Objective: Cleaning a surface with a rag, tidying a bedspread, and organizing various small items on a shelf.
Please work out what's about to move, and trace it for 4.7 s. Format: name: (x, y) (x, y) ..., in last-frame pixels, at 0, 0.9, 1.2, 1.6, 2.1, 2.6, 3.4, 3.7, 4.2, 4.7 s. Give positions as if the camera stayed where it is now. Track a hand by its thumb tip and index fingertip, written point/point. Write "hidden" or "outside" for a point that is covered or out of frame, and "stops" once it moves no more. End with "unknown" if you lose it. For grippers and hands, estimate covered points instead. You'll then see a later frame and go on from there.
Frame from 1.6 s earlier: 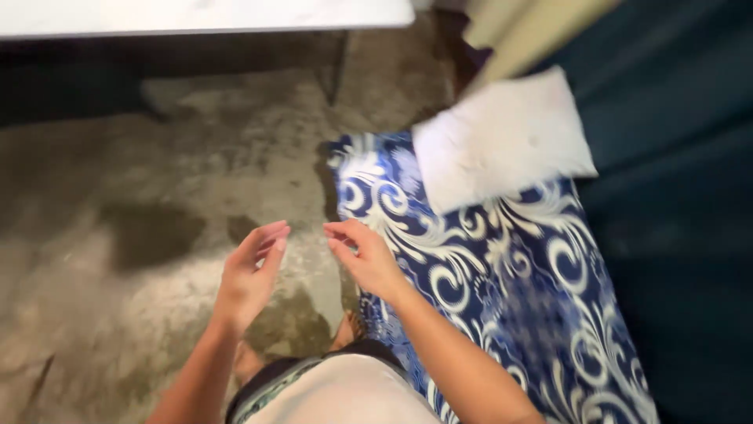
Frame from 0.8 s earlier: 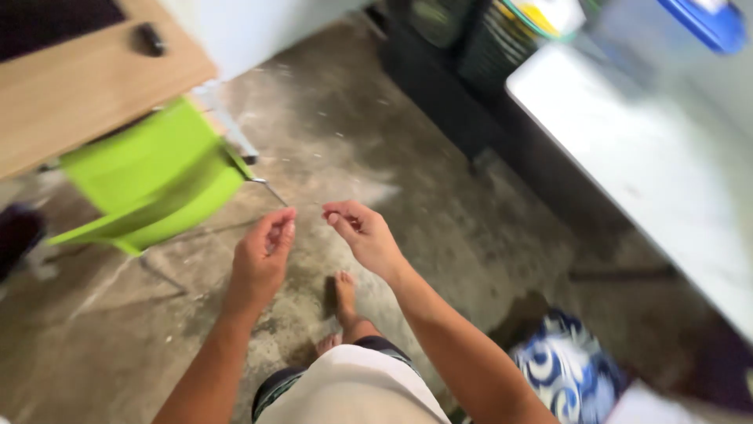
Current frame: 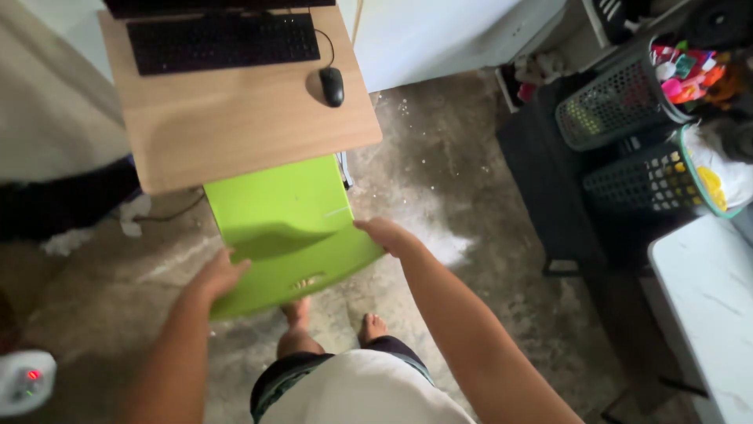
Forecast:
lime green plastic chair: (288, 236) (290, 247) (306, 268) (347, 287) (436, 305) (514, 343) (579, 357) (578, 342) (574, 335) (606, 337)
left hand: (250, 262)/(230, 249) (248, 281)/(236, 287) (271, 315)/(258, 317) (309, 331)/(293, 325) (400, 306)/(390, 295) (497, 328)/(490, 311) (598, 329)/(593, 308) (611, 307)/(600, 286) (602, 289)/(593, 280) (637, 289)/(629, 275)
right hand: (353, 222)/(356, 234) (355, 252)/(372, 255) (384, 295)/(397, 290) (424, 351)/(440, 343) (489, 400)/(500, 408) outside outside (662, 411)/outside (666, 390)/(675, 408) (705, 404)/(701, 396)

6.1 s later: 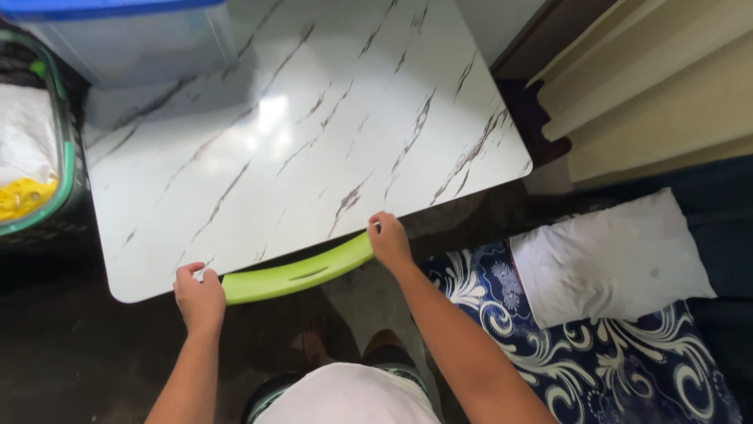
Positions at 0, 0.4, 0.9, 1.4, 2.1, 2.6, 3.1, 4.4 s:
lime green plastic chair: (300, 274) (303, 256) stops
left hand: (209, 271)/(200, 266) (255, 289)/(247, 271) (253, 417)/(227, 407) outside outside outside outside outside
right hand: (370, 224)/(372, 221) (362, 244)/(360, 238) (321, 283)/(314, 279) (249, 416)/(242, 417) outside outside outside outside

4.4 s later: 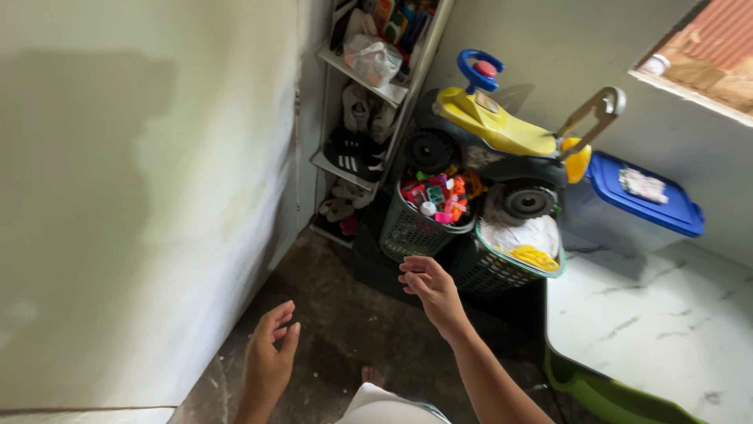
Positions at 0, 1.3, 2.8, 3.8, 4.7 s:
orange comb with red case: hidden (386, 44) (386, 44) (377, 32) (410, 58)
left hand: (297, 325)/(290, 304) (331, 140)/(329, 130) (334, 88)/(336, 82) (334, 97)/(337, 92) (400, 74)/(398, 62)
right hand: (408, 273)/(405, 261) (387, 112)/(384, 110) (360, 52)/(368, 31) (383, 48)/(387, 43) (413, 73)/(413, 73)

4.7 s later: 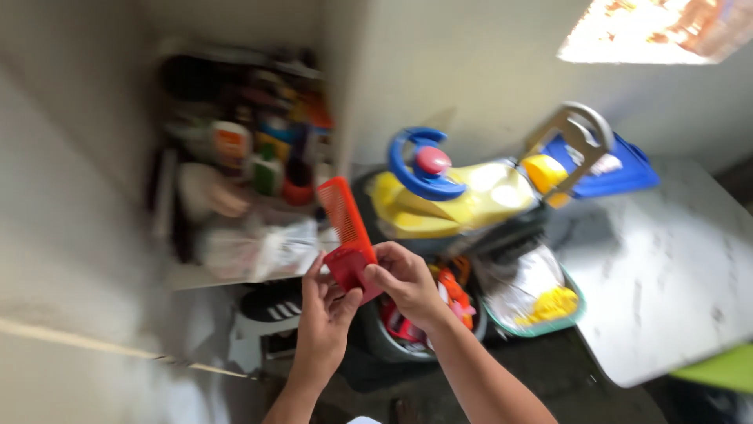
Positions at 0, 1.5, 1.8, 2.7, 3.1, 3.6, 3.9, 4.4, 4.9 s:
orange comb with red case: (349, 245) (605, 329) (602, 334) (617, 340) stops
pink handheld fan: (226, 197) (226, 197) (226, 197) (226, 197) (226, 197) (226, 197) (233, 199) (304, 231) (486, 254)
left hand: (355, 290)/(328, 253) (606, 335)/(600, 330) (613, 344)/(609, 341) (553, 290)/(552, 280) (451, 271)/(450, 256) (309, 285)/(291, 259) (278, 286)/(261, 256) (261, 281)/(275, 239) (472, 254)/(473, 240)
right hand: (370, 268)/(364, 257) (607, 332)/(605, 338) (605, 338)/(606, 343) (569, 291)/(569, 283) (460, 268)/(459, 253) (265, 221)/(261, 187) (225, 219)/(227, 182) (319, 261)/(315, 226) (514, 281)/(510, 257)

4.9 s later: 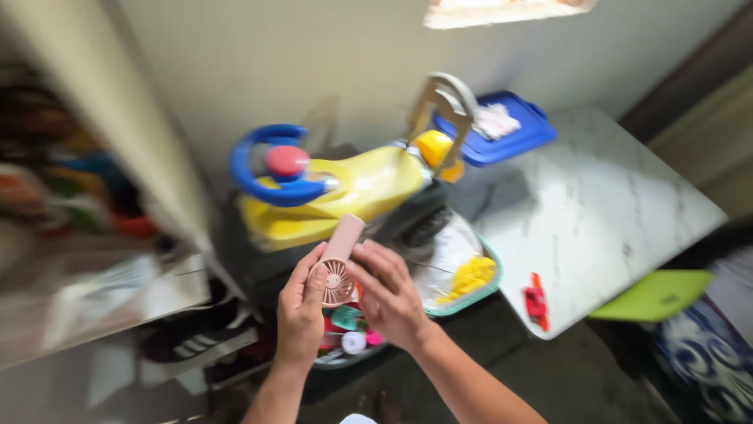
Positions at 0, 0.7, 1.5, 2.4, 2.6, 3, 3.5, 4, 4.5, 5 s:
pink handheld fan: (338, 265) (408, 267) (396, 291) stops
knotted white plastic bag: (65, 306) (65, 306) (65, 306) (65, 306) (65, 306) (65, 306) (102, 283) (93, 273) (167, 295) (379, 298)
left hand: (320, 268)/(328, 249) (376, 269)/(371, 262) (373, 310)/(366, 303) (168, 340)/(155, 322) (106, 353)/(49, 340) (78, 344)/outside (76, 302)/(56, 277) outside (23, 317)/(39, 307) (338, 321)/(344, 297)
right hand: (369, 290)/(345, 270) (407, 283)/(407, 272) (401, 303)/(400, 266) (192, 295)/(166, 265) (158, 277)/(131, 249) (158, 276)/(149, 255) (160, 272)/(148, 249) (165, 282)/(149, 256) (206, 267)/(136, 281) (429, 301)/(389, 280)

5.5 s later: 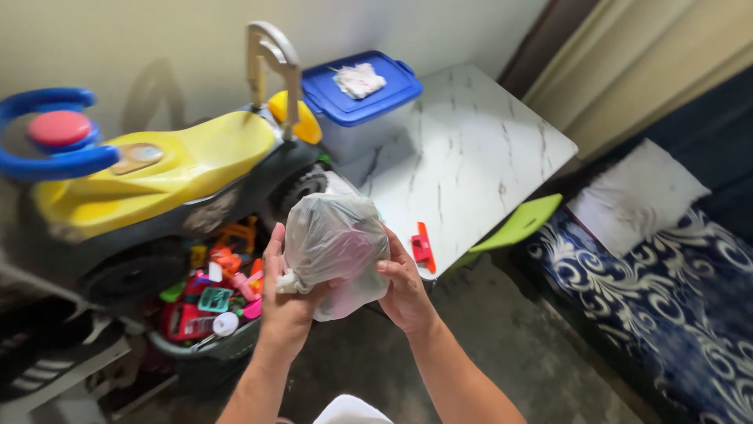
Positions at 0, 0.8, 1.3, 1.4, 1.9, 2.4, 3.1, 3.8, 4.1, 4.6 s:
knotted white plastic bag: (335, 251) (375, 191) (372, 174) (376, 170) (410, 158) (406, 185) (388, 192) stops
left hand: (337, 282)/(283, 225) (360, 170)/(381, 176) (376, 154)/(392, 151) (377, 150)/(395, 149) (410, 143)/(423, 144) (397, 183)/(385, 184) (397, 196)/(382, 188) (390, 206)/(386, 200) (350, 220)/(351, 211) (225, 277)/(221, 263)
right hand: (380, 263)/(369, 222) (386, 189)/(393, 164) (391, 171)/(405, 154) (396, 170)/(409, 148) (434, 158)/(439, 135) (425, 174)/(421, 175) (401, 199)/(400, 191) (431, 244)/(430, 218) (394, 215)/(398, 197) (246, 263)/(236, 248)

